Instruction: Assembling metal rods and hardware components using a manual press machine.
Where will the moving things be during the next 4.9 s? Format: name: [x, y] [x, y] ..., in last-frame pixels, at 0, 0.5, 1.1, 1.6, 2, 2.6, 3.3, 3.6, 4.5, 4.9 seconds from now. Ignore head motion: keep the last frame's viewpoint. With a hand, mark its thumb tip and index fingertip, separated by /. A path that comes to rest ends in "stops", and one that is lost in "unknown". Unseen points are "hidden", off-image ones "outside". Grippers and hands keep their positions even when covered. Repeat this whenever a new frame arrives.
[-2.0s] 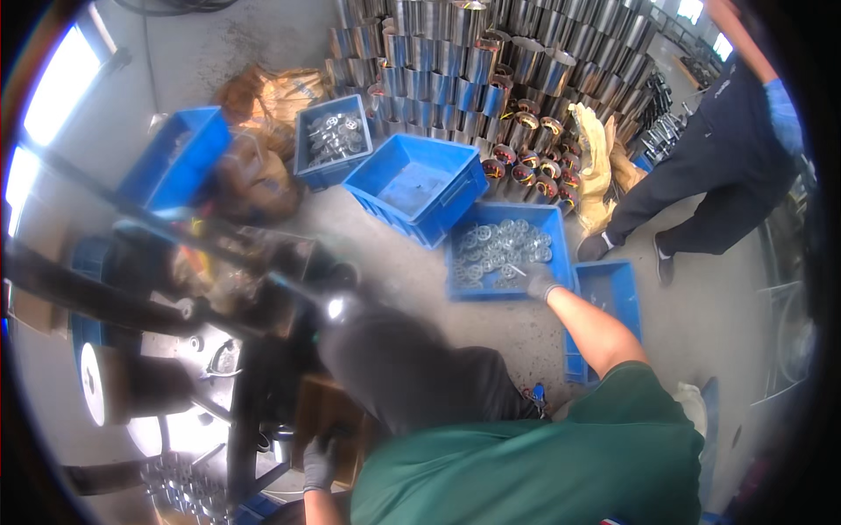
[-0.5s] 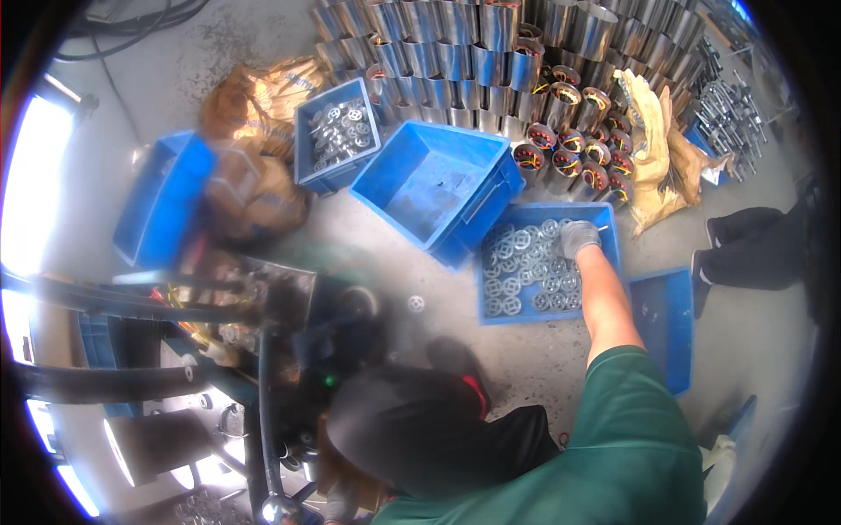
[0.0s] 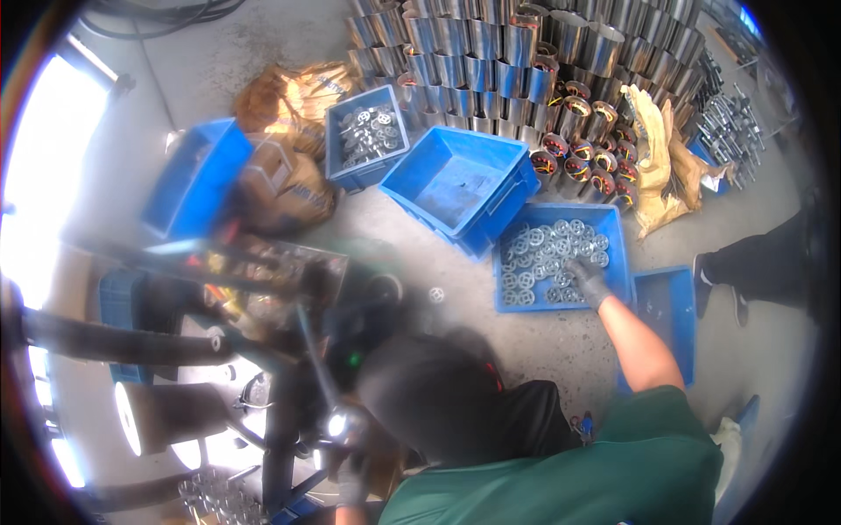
ball-tipped press lever: [319, 365] [319, 365] [319, 365] [319, 365] [319, 365] [313, 352] [214, 338] [220, 342] [355, 348] [352, 349]
round perforated metal rotor: [576, 266] [372, 470] [141, 504] [115, 436] [121, 432] [115, 451] stops
long metal pressing tube: hidden hidden [264, 415] [271, 414] [266, 413] [161, 470] [78, 423] [65, 398] [70, 375] [75, 375]
slim steel shaft: hidden hidden [331, 434] [341, 433] [319, 427] [213, 464] [119, 405] [119, 403] [118, 394] hidden
small metal spacer ring: hidden hidden [325, 433] [311, 424] [291, 418] hidden hidden hidden [99, 386] [104, 388]
left hand: [368, 458]/[361, 452] [347, 460]/[339, 440] [356, 438]/[351, 426] [334, 426]/[334, 416] [301, 422]/[302, 411] [217, 469]/[191, 448] [105, 406]/[96, 405] [105, 396]/[91, 393] [114, 388]/[116, 385] [113, 387]/[114, 381]
right hand: [565, 266]/[566, 270] [424, 446]/[393, 391] [171, 454]/[133, 417] [132, 405]/[120, 377] [131, 396]/[120, 368] [382, 373]/[360, 354] [149, 306]/[136, 271] [159, 306]/[151, 275] [448, 404]/[464, 384] [439, 401]/[459, 384]

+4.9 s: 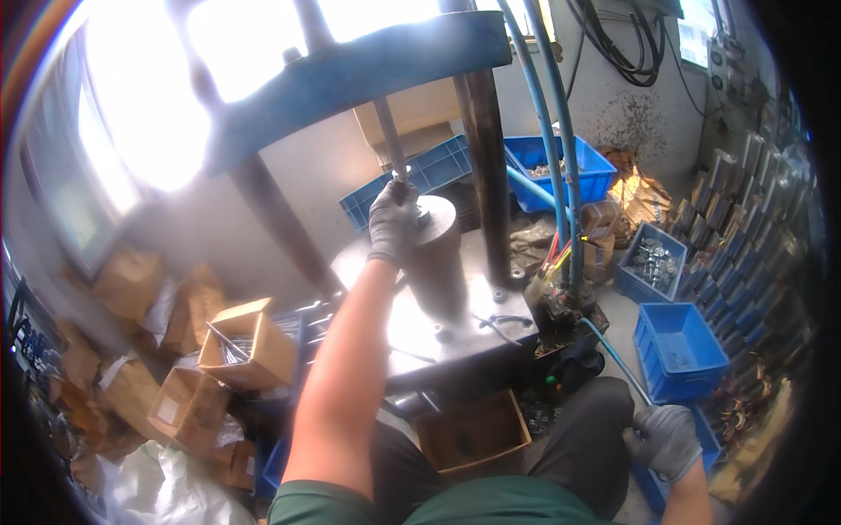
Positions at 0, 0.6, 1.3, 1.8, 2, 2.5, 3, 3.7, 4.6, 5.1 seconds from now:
ball-tipped press lever: [620, 366] [621, 289] [624, 359] [621, 357] [623, 357] [625, 355] [626, 350] [620, 283] [632, 318] [628, 327]
round perforated metal rotor: [422, 215] [422, 215] [422, 215] [422, 215] [422, 215] [422, 215] [422, 215] hidden [482, 404] [344, 308]
long metal pressing tube: [390, 138] [397, 134] [391, 139] [392, 144] [391, 142] [394, 147] [393, 146] [423, 185] [455, 340] [459, 337]
slim steel shaft: hidden hidden hidden hidden hidden hidden hidden hidden [481, 399] [332, 309]
small metal spacer ring: [401, 176] [409, 174] [402, 177] [402, 180] [403, 179] hidden hidden hidden hidden [449, 327]
left hand: [413, 187]/[414, 185] [421, 187]/[423, 186] [416, 186]/[419, 188] [409, 176]/[411, 184] [408, 176]/[413, 184] [407, 180]/[412, 187] [408, 182]/[411, 183] [441, 217]/[433, 198] [469, 365]/[481, 377] [344, 324]/[350, 327]
right hand: [627, 433]/[642, 434] [640, 226]/[639, 205] [636, 427]/[640, 413] [636, 424]/[640, 412] [639, 422]/[641, 410] [646, 415]/[647, 406] [649, 403]/[646, 390] [624, 198]/[626, 189] [661, 285]/[663, 272] [665, 320]/[663, 301]

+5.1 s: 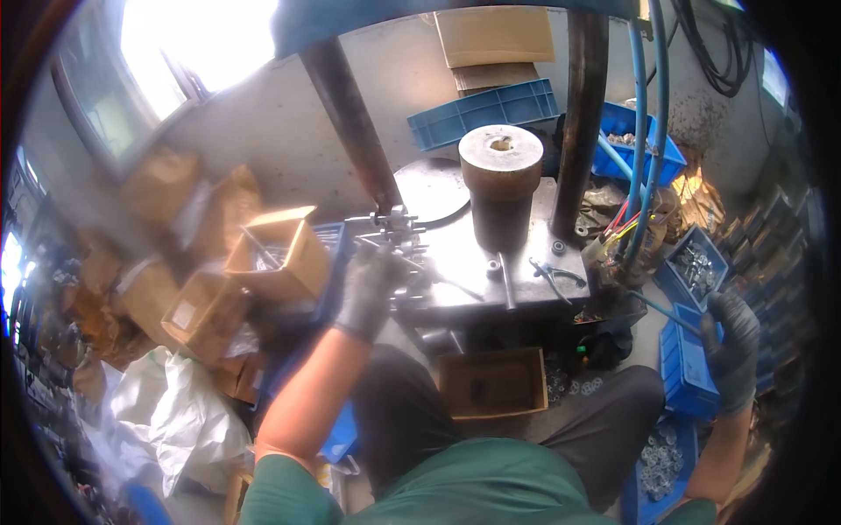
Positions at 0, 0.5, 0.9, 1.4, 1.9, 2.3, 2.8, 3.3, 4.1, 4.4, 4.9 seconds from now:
ball-tipped press lever: [673, 316] [672, 317] [673, 337] stops
long metal pressing tube: [507, 281] [507, 281] [507, 281] [507, 281] [507, 281] [507, 281] [507, 281] [507, 281] [507, 281] [491, 277] [460, 265]
slim steel shaft: [456, 285] [456, 285] [456, 286] [456, 288] [499, 307] [533, 321] [551, 334] [545, 334] hidden hidden hidden
small metal spacer ring: [494, 268] [494, 268] [494, 268] [497, 269] [517, 280] [535, 290] [560, 305] [554, 310] hidden hidden hidden
left hand: [393, 242]/[398, 246] [393, 248]/[397, 242] [483, 314]/[481, 290] [486, 320]/[491, 303] [488, 297]/[478, 280] [544, 334]/[549, 315] [547, 363]/[547, 354] [539, 358]/[541, 348] [480, 302]/[473, 290] [463, 307]/[461, 298] [430, 291]/[425, 282]
right hand: [710, 321]/[714, 301] [710, 329]/[714, 310] [597, 387]/[594, 364] [501, 272]/[500, 267] [540, 275]/[534, 271] [559, 311]/[550, 306] [570, 308]/[565, 292] [564, 305]/[550, 302] [645, 414]/[659, 392] [652, 477]/[657, 469] [642, 463]/[641, 463]

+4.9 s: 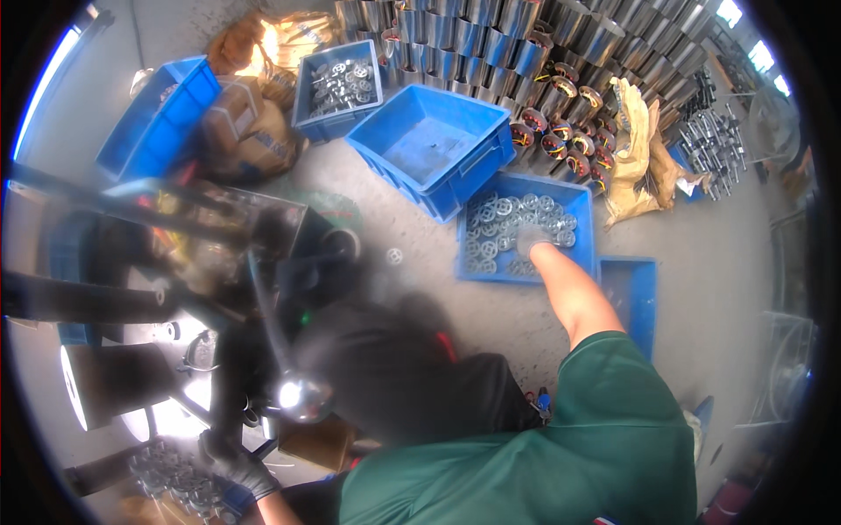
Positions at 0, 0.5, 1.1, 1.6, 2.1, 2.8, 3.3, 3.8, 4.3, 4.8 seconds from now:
ball-tipped press lever: [271, 325] [271, 325] [271, 325] [271, 325] [271, 325] [271, 325] [271, 325] [271, 325] [261, 289] [141, 303]
round perforated metal rotor: hidden hidden hidden [541, 248] [354, 440] [74, 454] [63, 381] [68, 391] stops
long metal pressing tube: [191, 407] [188, 412] [191, 408] [193, 407] [197, 398] [204, 386] [204, 389] [206, 378] [105, 392] hidden
slim steel shaft: hidden hidden hidden hidden hidden [288, 398] [270, 397] [271, 387] [160, 384] [67, 364]
small metal spacer ring: hidden hidden hidden hidden hidden [276, 393] [243, 387] [243, 375] hidden hidden
left hand: [215, 433]/[209, 431] [212, 439]/[203, 437] [212, 438]/[204, 433] [225, 432]/[212, 428] [273, 435]/[261, 426] [301, 402]/[300, 390] [263, 395]/[266, 385] [257, 381]/[247, 367] [138, 428]/[114, 420] [53, 360]/[43, 363]
right hand: [521, 240]/[520, 238] [504, 241]/[505, 237] [507, 244]/[519, 235] [529, 256]/[537, 238] [396, 457]/[337, 392] [90, 426]/[63, 387] [76, 369]/[62, 331] [79, 348]/[68, 330] [339, 292]/[325, 270] [79, 230]/[65, 213]

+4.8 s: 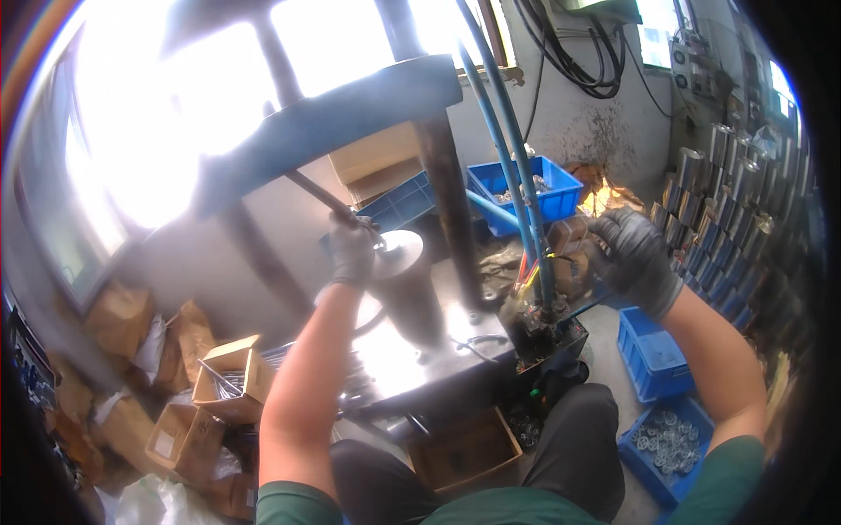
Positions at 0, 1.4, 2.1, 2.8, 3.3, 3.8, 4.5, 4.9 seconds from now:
ball-tipped press lever: [591, 297] [599, 369] [594, 355] [599, 357] [597, 366] [598, 360] [601, 356] [603, 348]
long metal pressing tube: [317, 193] [350, 164] [345, 175] [355, 169] [352, 178] [356, 181] [359, 186] [360, 187]
left hand: [366, 220]/[351, 207] [379, 215]/[370, 204] [374, 222]/[369, 215] [386, 221]/[380, 220] [382, 220]/[375, 218] [376, 213]/[378, 217] [378, 218]/[380, 221] [379, 217]/[380, 214]
right hand: [593, 243]/[595, 230] [620, 438]/[619, 428] [619, 405]/[620, 387] [630, 413]/[627, 401] [624, 433]/[635, 428] [630, 418]/[625, 409] [639, 416]/[633, 409] [637, 384]/[629, 375]

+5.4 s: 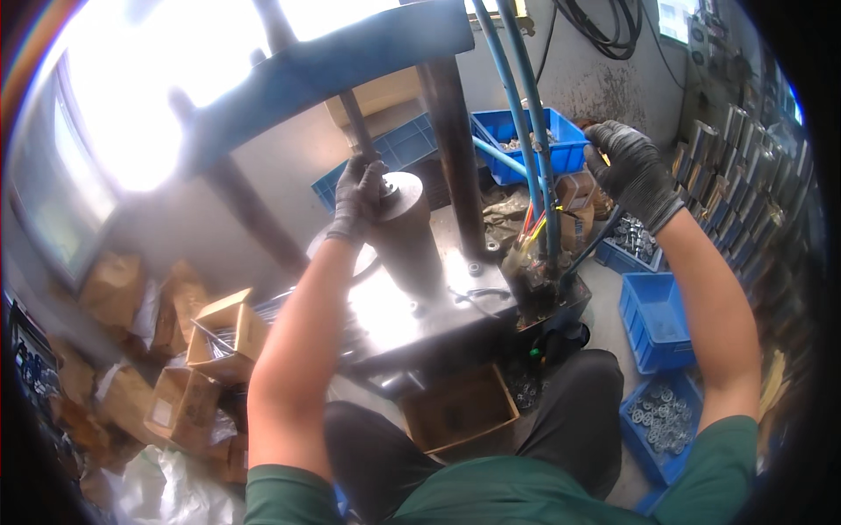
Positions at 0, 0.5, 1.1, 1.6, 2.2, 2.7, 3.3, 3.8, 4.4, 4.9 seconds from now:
ball-tipped press lever: [599, 239] [603, 249] [606, 283] [617, 291] [592, 307] [616, 313] stops
round perforated metal rotor: [389, 192] [428, 292] [462, 379] [392, 375] [322, 312] stops
long metal pressing tube: [357, 125] [418, 261] [431, 317] stops
slim steel shaft: hidden hidden [459, 377] [371, 376] [308, 316] stops
small metal spacer ring: hidden hidden hidden [415, 307] [415, 307] [408, 298] [409, 302] [483, 334] [486, 342] [482, 341]
slim steel shaft: hidden hidden hidden hidden hidden hidden hidden hidden [304, 446] [327, 345]
left hand: [376, 160]/[379, 157] [450, 314]/[463, 318] [445, 339]/[458, 350] [367, 358]/[369, 352] [303, 340]/[305, 336] [364, 383]/[367, 375] [314, 473]/[317, 477] [328, 448]/[319, 450] [296, 444]/[291, 441] [314, 361]/[309, 351]
right hand: [591, 146]/[589, 132] [608, 170]/[608, 162] [643, 246]/[644, 234] [660, 269]/[658, 249] [615, 336]/[609, 315] [427, 307]/[418, 301] [411, 303]/[407, 296] [496, 341]/[478, 323] [489, 354]/[483, 335] [484, 344]/[478, 330]

